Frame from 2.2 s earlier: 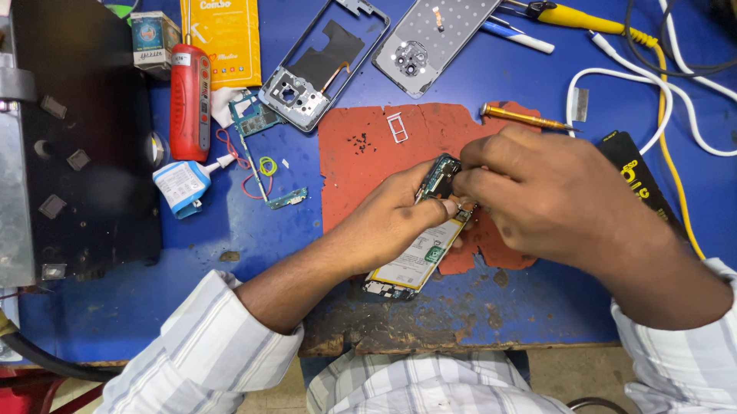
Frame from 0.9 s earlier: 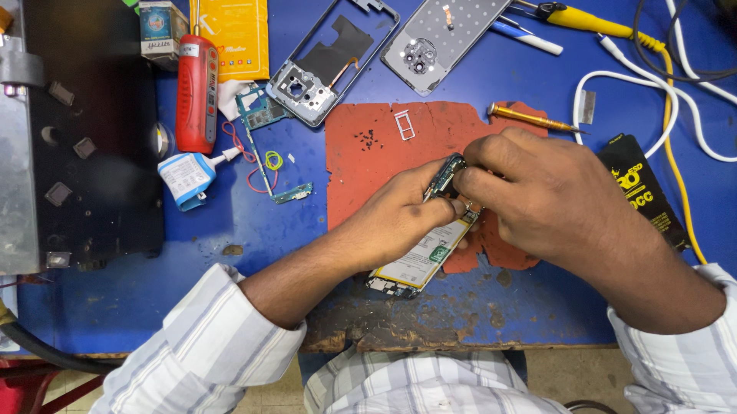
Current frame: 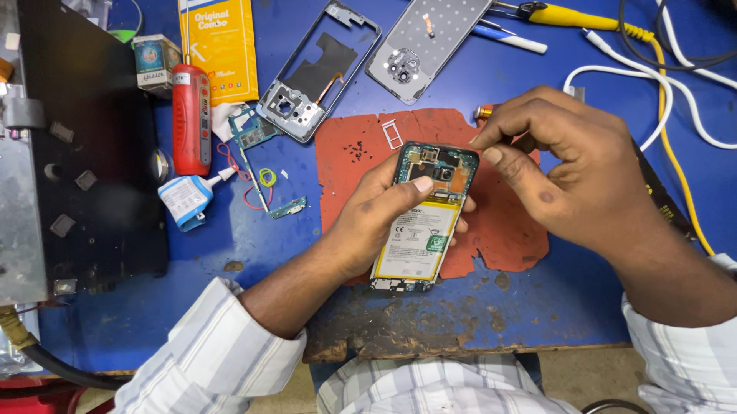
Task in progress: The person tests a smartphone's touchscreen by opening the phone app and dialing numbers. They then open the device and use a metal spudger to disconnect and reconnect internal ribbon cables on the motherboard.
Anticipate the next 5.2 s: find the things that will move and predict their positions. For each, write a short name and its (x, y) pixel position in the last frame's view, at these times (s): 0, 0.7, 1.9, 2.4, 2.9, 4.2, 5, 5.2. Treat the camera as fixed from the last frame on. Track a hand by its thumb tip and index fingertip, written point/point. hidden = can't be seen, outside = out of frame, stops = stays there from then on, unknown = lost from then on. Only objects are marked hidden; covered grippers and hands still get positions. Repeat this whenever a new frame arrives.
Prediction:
opened smartphone with exposed battery: (423, 219) (424, 219) (422, 224) (421, 218) (426, 224) (439, 233) (425, 217) (424, 217)
left hand: (425, 181)/(450, 168) (430, 189)/(455, 159) (426, 192)/(450, 168) (423, 179)/(450, 156) (430, 181)/(459, 145) (433, 179)/(457, 143) (423, 169)/(454, 136) (422, 169)/(452, 137)
right hand: (493, 152)/(490, 142) (466, 172)/(468, 153) (458, 175)/(465, 163) (470, 161)/(474, 147) (463, 160)/(479, 151) (454, 166)/(474, 151) (455, 163)/(450, 136) (457, 162)/(453, 141)

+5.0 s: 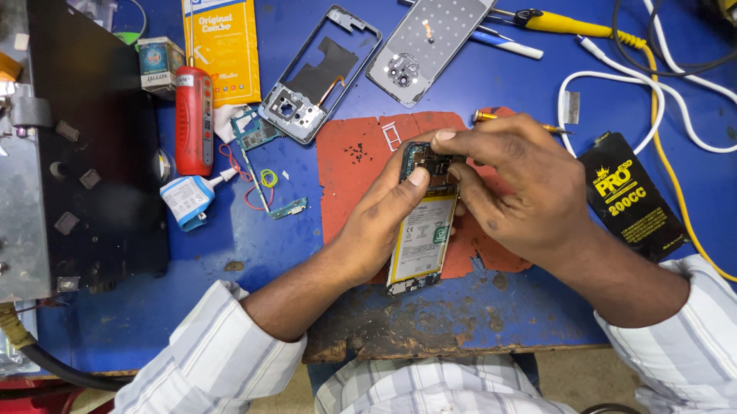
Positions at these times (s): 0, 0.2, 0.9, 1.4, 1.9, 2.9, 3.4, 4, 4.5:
left hand: (420, 171)/(451, 139) (420, 171)/(449, 140) (418, 168)/(451, 135) (417, 166)/(446, 141) (418, 166)/(450, 137) (417, 167)/(453, 137) (415, 167)/(454, 140) (422, 170)/(459, 148) (423, 172)/(461, 150)
right hand: (452, 165)/(448, 139) (454, 164)/(450, 143) (450, 167)/(463, 147) (450, 161)/(441, 134) (449, 166)/(457, 149) (460, 157)/(501, 133) (458, 160)/(507, 134) (464, 170)/(504, 122) (470, 169)/(508, 121)

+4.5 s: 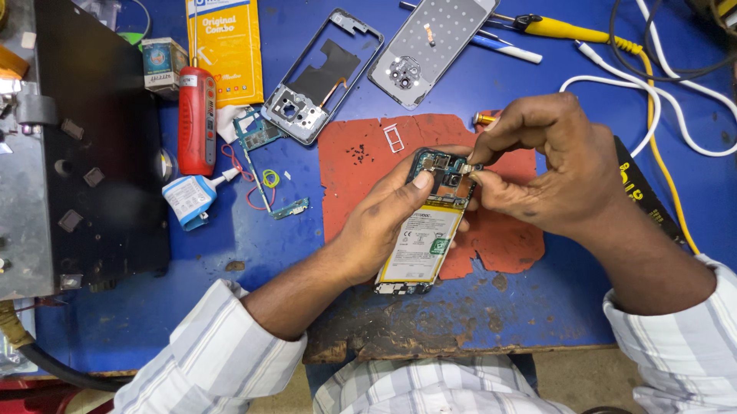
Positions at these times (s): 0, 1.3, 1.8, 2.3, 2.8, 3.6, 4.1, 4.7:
opened smartphone with exposed battery: (425, 223) (423, 223) (424, 221) (435, 210) (439, 208) (414, 220) stops
small camera module: (471, 169) (470, 168) (492, 165) (484, 53) (448, 25) stops
left hand: (424, 173)/(461, 152) (418, 171)/(459, 151) (417, 167)/(458, 150) (429, 152)/(469, 138) (434, 150)/(473, 136) (405, 163)/(444, 149) (404, 162)/(446, 149) (399, 158)/(445, 148)
right hand: (470, 171)/(508, 124) (470, 171)/(509, 120) (496, 168)/(535, 104) (494, 53)/(528, 12) (517, 10)/outside (487, 134)/(495, 127) stops

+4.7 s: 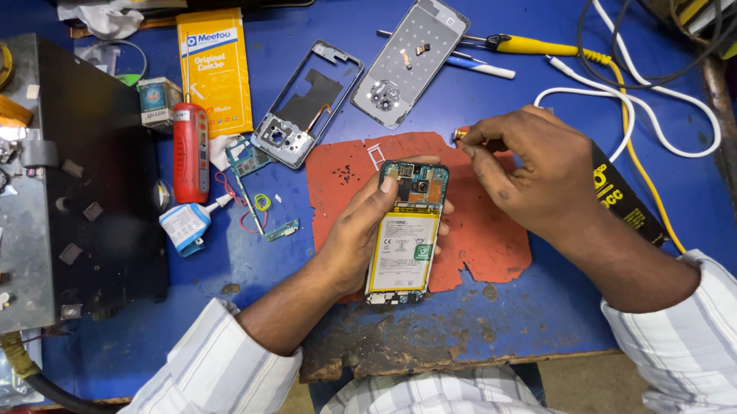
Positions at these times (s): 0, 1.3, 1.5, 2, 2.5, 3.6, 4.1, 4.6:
opened smartphone with exposed battery: (407, 233) (410, 232) (411, 235) (414, 241) (417, 251) (385, 213) (409, 232) (415, 239)
flat metal pry blade: hidden (545, 121) (545, 121) (545, 121) (545, 121) (546, 118) (564, 110) (463, 183)
left hand: (385, 176)/(433, 163) (368, 167)/(441, 161) (376, 179)/(442, 164) (386, 186)/(446, 160) (390, 195)/(449, 179) (331, 156)/(401, 129) (371, 169)/(439, 157) (382, 177)/(448, 170)
right hand: (469, 145)/(474, 138) (460, 178)/(455, 168) (459, 189)/(448, 180) (450, 193)/(445, 181) (447, 198)/(440, 186) (553, 132)/(554, 95) (562, 124)/(566, 94) (476, 191)/(479, 169)

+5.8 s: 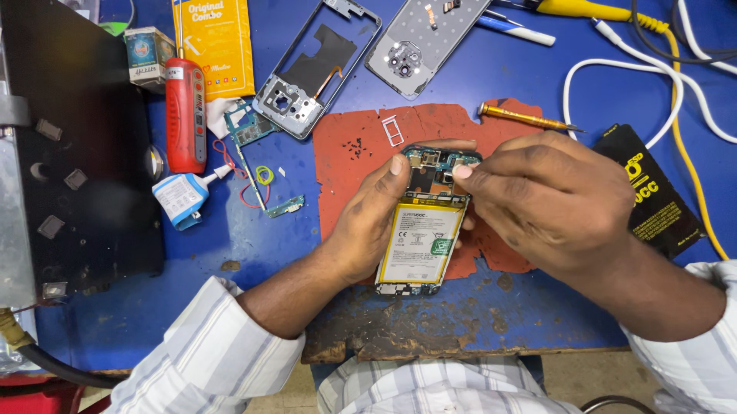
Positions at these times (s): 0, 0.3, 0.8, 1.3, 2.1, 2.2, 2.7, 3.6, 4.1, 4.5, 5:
opened smartphone with exposed battery: (425, 222) (428, 224) (427, 225) (427, 225) (427, 230) (427, 229) (426, 228) (430, 239) (433, 242) (426, 223) (416, 201)
flat metal pry blade: (458, 174) (462, 174) (465, 174) (462, 178) (468, 178) (468, 178) (467, 177) (472, 192) (473, 198) (522, 149) (482, 168)
left hand: (397, 151)/(465, 147) (401, 154)/(470, 149) (401, 156)/(471, 153) (400, 155)/(471, 152) (405, 165)/(472, 161) (407, 164)/(476, 162) (405, 164)/(472, 160) (412, 187)/(471, 194) (416, 190)/(476, 194) (394, 153)/(469, 149) (368, 146)/(437, 107)
right hand: (466, 187)/(468, 170) (476, 186)/(477, 166) (484, 182)/(482, 164) (470, 192)/(475, 172) (494, 188)/(487, 171) (495, 189)/(487, 171) (490, 183)/(483, 168) (499, 195)/(487, 177) (497, 202)/(487, 186) (528, 155)/(529, 141) (486, 157)/(493, 144)

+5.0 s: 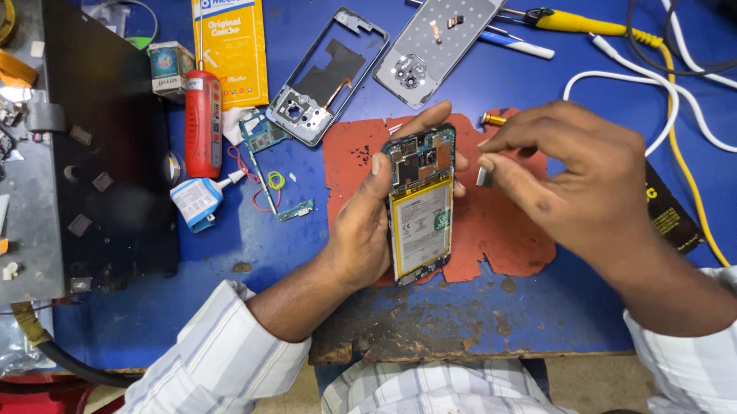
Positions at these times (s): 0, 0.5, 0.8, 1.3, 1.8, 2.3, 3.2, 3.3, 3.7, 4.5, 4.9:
opened smartphone with exposed battery: (420, 206) (452, 198) (454, 198) (454, 200) (451, 200) (452, 201) (454, 201) (454, 201) (451, 204) (449, 208) (447, 214)
flat metal pry blade: (484, 175) (454, 185) (455, 181) (458, 186) (457, 184) (461, 181) (469, 175) (468, 174) (483, 182) stops
left hand: (375, 152)/(440, 116) (432, 237)/(431, 111) (437, 246)/(439, 120) (440, 249)/(443, 122) (437, 243)/(442, 125) (436, 242)/(445, 123) (435, 241)/(445, 124) (437, 241)/(446, 122) (425, 229)/(442, 119) (424, 227)/(450, 111) (423, 227)/(457, 120)
right hand: (487, 164)/(494, 151) (454, 198)/(476, 170) (465, 187)/(479, 169) (465, 185)/(483, 176) (464, 182)/(482, 176) (467, 179)/(483, 174) (475, 174)/(493, 172) (476, 175)/(490, 169) (455, 199)/(466, 157) (450, 194)/(460, 165) (459, 187)/(467, 162)

